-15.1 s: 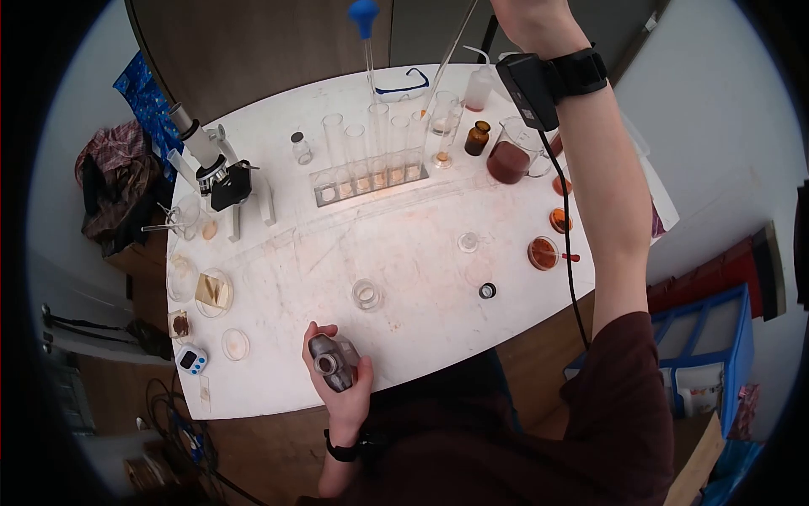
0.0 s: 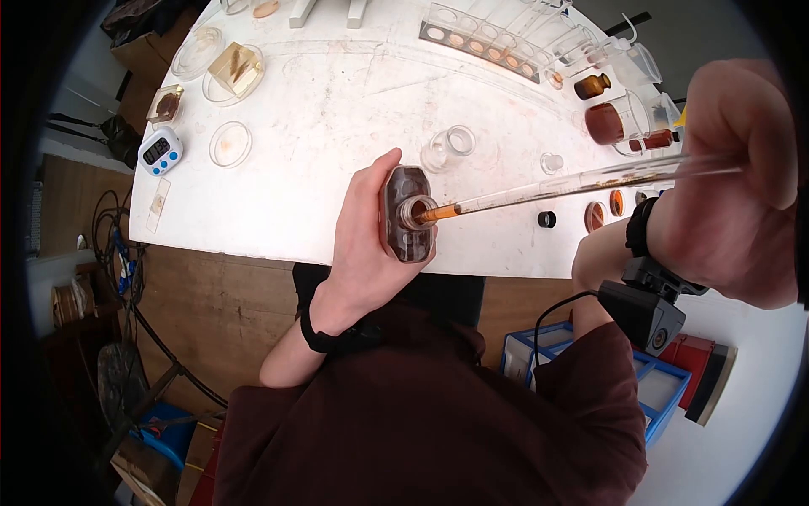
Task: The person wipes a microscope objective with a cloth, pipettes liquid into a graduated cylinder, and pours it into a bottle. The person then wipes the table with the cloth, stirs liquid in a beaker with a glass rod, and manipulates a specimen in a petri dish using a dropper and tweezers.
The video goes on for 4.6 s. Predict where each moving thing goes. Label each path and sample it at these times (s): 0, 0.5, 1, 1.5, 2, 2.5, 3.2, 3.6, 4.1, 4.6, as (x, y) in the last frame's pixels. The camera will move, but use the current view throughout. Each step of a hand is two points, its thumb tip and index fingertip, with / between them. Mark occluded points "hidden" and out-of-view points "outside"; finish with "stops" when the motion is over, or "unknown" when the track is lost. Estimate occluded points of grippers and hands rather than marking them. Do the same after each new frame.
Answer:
long glass pipette with blue bulb: hidden hidden (613, 197) (621, 202) (632, 150) (609, 134) (622, 127) (610, 137) (604, 137) (616, 122)
flat bottle of red-brown liquid: (408, 215) (407, 214) (404, 215) (416, 203) (388, 170) (382, 160) (411, 154) (408, 155) stops
left hand: (420, 230)/(395, 149) (418, 232)/(394, 151) (417, 230)/(391, 150) (429, 222)/(404, 139) (406, 197)/(369, 120) (402, 190)/(355, 116) stops

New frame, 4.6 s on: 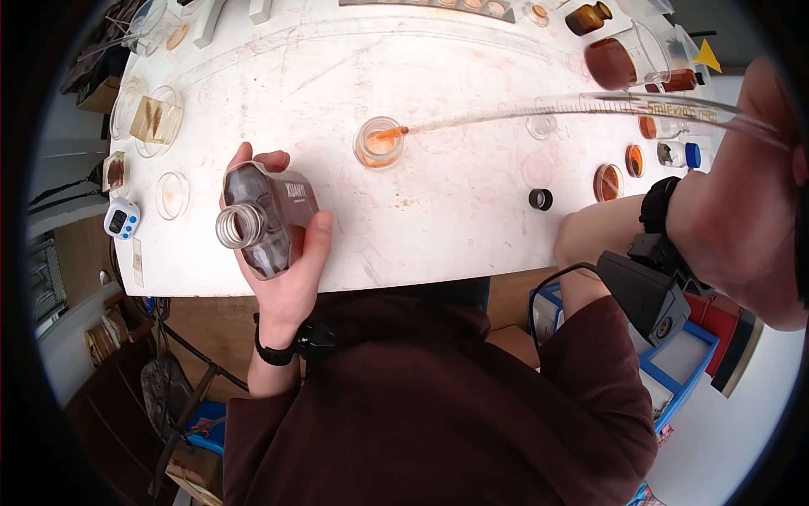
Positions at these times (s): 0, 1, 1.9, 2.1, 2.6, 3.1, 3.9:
long glass pipette with blue bulb: (600, 104) (606, 116) (602, 106) (613, 111) (719, 135) (790, 172) (775, 158)
flat bottle of red-brown liquid: (268, 216) (267, 215) (260, 211) (260, 210) (257, 202) (260, 198) (278, 203)
left hand: (324, 215)/(245, 147) (324, 217)/(248, 148) (315, 206)/(235, 146) (315, 207)/(237, 144) (309, 202)/(223, 142) (313, 201)/(225, 145) unknown

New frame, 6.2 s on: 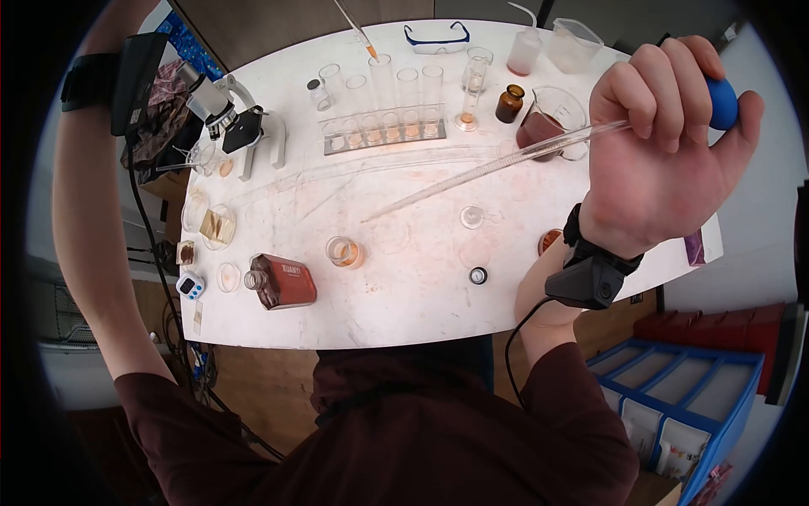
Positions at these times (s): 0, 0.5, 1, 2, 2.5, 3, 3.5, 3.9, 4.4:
long glass pipette with blue bulb: hidden (564, 152) (584, 152) (644, 159) (653, 193) (665, 202) (628, 206) (570, 224) (562, 220)
glass dropper pipette with blue bulb: hidden (355, 20) (358, 31) (389, 32) (389, 32) (389, 32) (389, 32) hidden hidden
glass graduated cylinder: (471, 96) (471, 96) (471, 96) (471, 96) (471, 96) (476, 97) (464, 145) (420, 209) (396, 225)

